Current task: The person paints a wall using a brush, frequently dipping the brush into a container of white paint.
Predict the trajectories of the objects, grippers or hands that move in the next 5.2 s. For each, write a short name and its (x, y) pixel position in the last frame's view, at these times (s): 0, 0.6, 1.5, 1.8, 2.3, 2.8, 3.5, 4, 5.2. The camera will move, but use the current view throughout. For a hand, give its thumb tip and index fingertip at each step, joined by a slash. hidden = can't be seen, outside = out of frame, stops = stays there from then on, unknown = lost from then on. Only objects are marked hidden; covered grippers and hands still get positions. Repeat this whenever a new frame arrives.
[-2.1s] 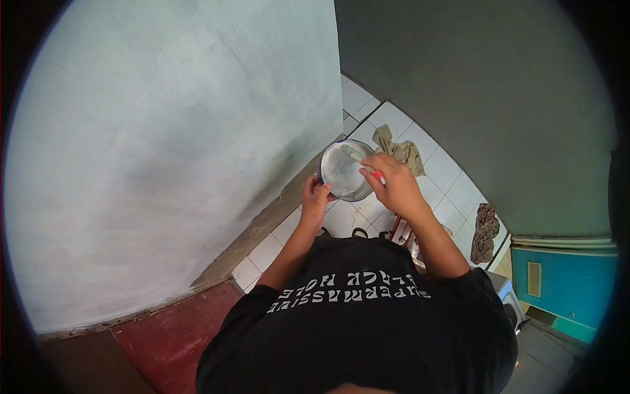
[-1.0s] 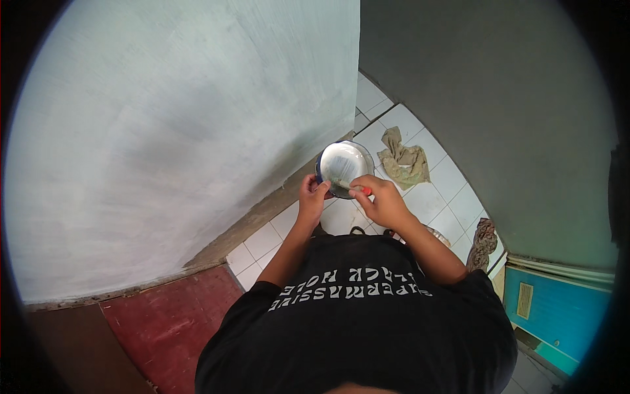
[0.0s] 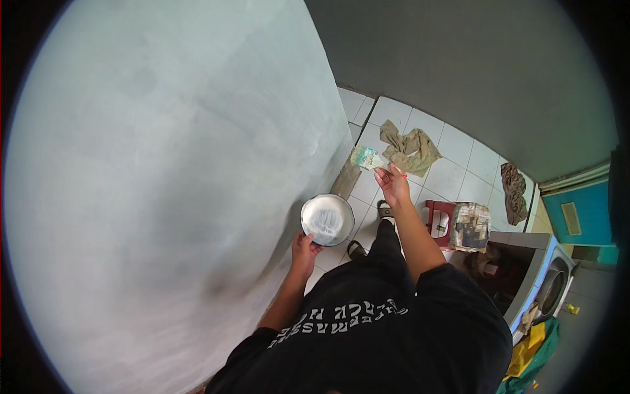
paintbrush with red-tipped handle: (377, 163) (351, 139) (348, 119) (356, 144) (358, 152) (352, 131) (338, 51) (355, 122) outside
round container of white paint: (327, 220) (326, 228) (325, 233) (325, 231) (328, 231) (328, 231) (328, 227) (325, 230) (320, 224)
left hand: (310, 233)/(310, 231) (310, 240)/(311, 238) (308, 246)/(308, 242) (308, 243)/(307, 241) (310, 244)/(309, 240) (311, 243)/(309, 241) (310, 242)/(310, 239) (308, 243)/(308, 240) (305, 239)/(306, 237)
right hand: (392, 163)/(388, 162) (367, 141)/(366, 139) (371, 121)/(368, 120) (370, 145)/(368, 145) (365, 152)/(365, 151) (370, 136)/(368, 135) (367, 56)/(363, 56) (363, 116)/(362, 119) outside

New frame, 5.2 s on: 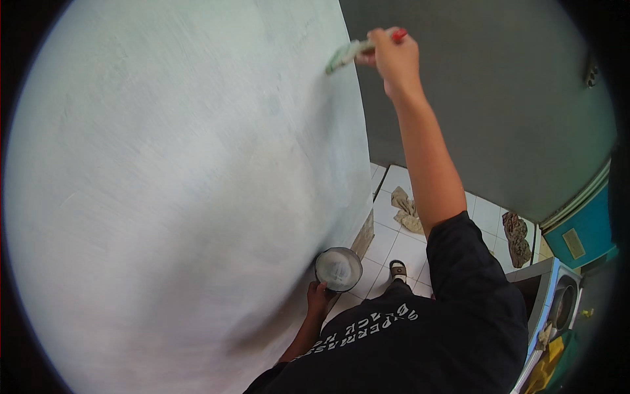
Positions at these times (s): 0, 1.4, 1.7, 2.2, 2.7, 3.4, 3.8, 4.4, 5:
paintbrush with red-tipped handle: (356, 49) (370, 193) (368, 220) (375, 198) (362, 185) (371, 203) (366, 117) (371, 175) (361, 58)
round container of white paint: (339, 269) (339, 282) (340, 282) (342, 283) (343, 280) (343, 279) (341, 275) (346, 272) (346, 270)
right hand: (372, 35)/(376, 46) (384, 195)/(382, 195) (374, 219)/(375, 219) (383, 198)/(383, 197) (367, 184)/(367, 185) (378, 202)/(378, 203) (379, 111)/(376, 111) (383, 173)/(382, 175) (386, 61)/(382, 63)

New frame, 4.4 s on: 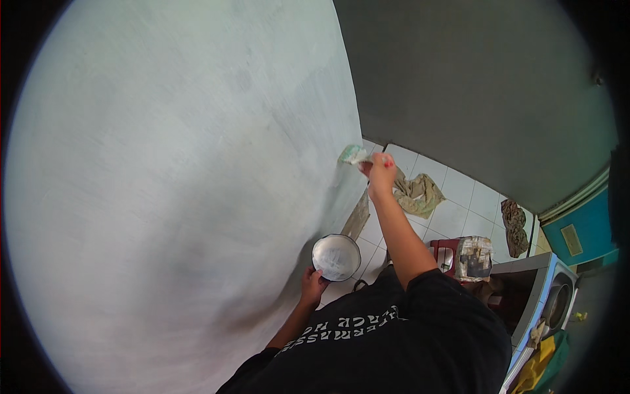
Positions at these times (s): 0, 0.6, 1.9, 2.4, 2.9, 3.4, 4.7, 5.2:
paintbrush with red-tipped handle: (362, 157) (351, 30) (365, 123) (351, 82) (370, 120) (363, 149) (361, 169) (369, 126)
right hand: (376, 156)/(375, 157) (380, 34)/(376, 36) (383, 126)/(382, 126) (368, 74)/(368, 76) (386, 123)/(386, 123) (372, 144)/(373, 148) (370, 164)/(370, 164) (390, 131)/(387, 130)

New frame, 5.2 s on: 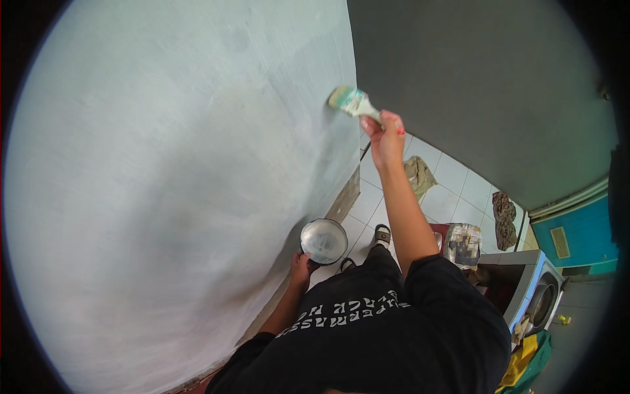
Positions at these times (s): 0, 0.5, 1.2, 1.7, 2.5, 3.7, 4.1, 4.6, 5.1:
paintbrush with red-tipped handle: (365, 107) (358, 173) (356, 173) (355, 141) (352, 165) (340, 144) (349, 177) (346, 145) (343, 170)
round container of white paint: (324, 241) (320, 246) (320, 248) (323, 246) (320, 249) hidden (318, 255) stops
right hand: (387, 115)/(385, 113) (363, 171)/(363, 171) (366, 173)/(365, 173) (369, 145)/(367, 143) (358, 165)/(357, 164) (358, 148)/(355, 147) (357, 176)/(357, 176) (362, 151)/(359, 149) (347, 167)/(348, 168)

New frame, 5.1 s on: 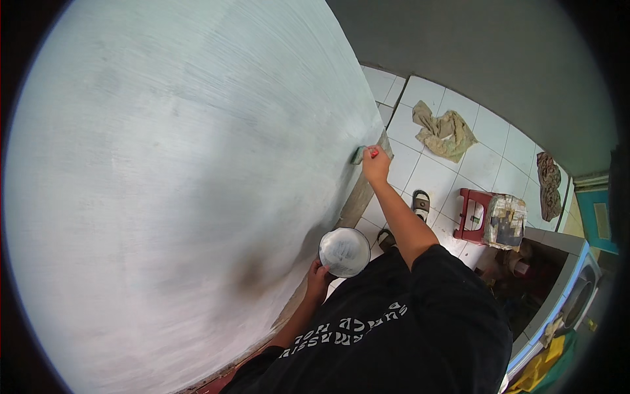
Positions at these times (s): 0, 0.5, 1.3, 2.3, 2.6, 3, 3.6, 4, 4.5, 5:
paintbrush with red-tipped handle: (363, 155) (366, 150) (346, 118) (316, 72) (378, 144) (349, 99) (376, 122) (386, 144) (343, 65) (381, 114)
left hand: (327, 265)/(328, 260) (326, 266)/(327, 261) (328, 263)/(329, 258) (330, 256)/(334, 250) (332, 261)/(336, 254) (340, 261)/(339, 250) (334, 260)/(336, 253) (337, 266)/(338, 262) (334, 261)/(335, 254) (332, 263)/(332, 257)
right hand: (368, 150)/(369, 151) (387, 152)/(383, 149) (378, 122)/(371, 117) (372, 77)/(360, 69) (397, 145)/(392, 142) (364, 80)/(361, 83) (401, 123)/(394, 121) (393, 139)/(392, 139) (372, 55)/(367, 57) (402, 119)/(401, 117)

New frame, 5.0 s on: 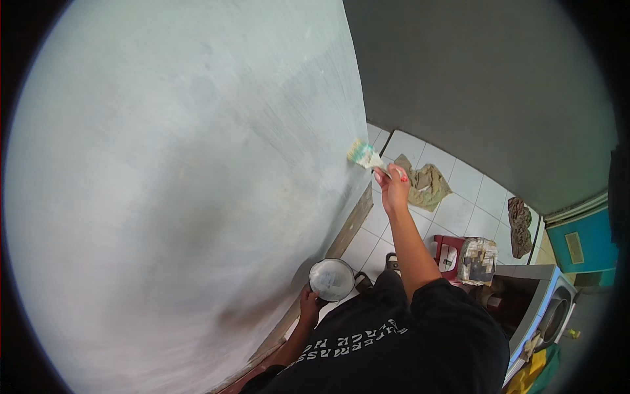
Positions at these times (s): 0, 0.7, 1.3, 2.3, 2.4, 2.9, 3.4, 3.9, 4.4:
paintbrush with red-tipped handle: (375, 162) (365, 141) (376, 136) (369, 55) (370, 45) (378, 171) (374, 163) (378, 32) (376, 145)
round container of white paint: (332, 280) (327, 281) (330, 276) (331, 274) (333, 273) (340, 287) (326, 284) (329, 276) (343, 287)
right hand: (392, 166)/(391, 165) (372, 135)/(372, 137) (398, 144)/(396, 141) (407, 53)/(410, 45) (410, 47)/(411, 40) (390, 173)/(390, 171) (378, 157)/(377, 157) (409, 26)/(403, 27) (394, 149)/(388, 147)

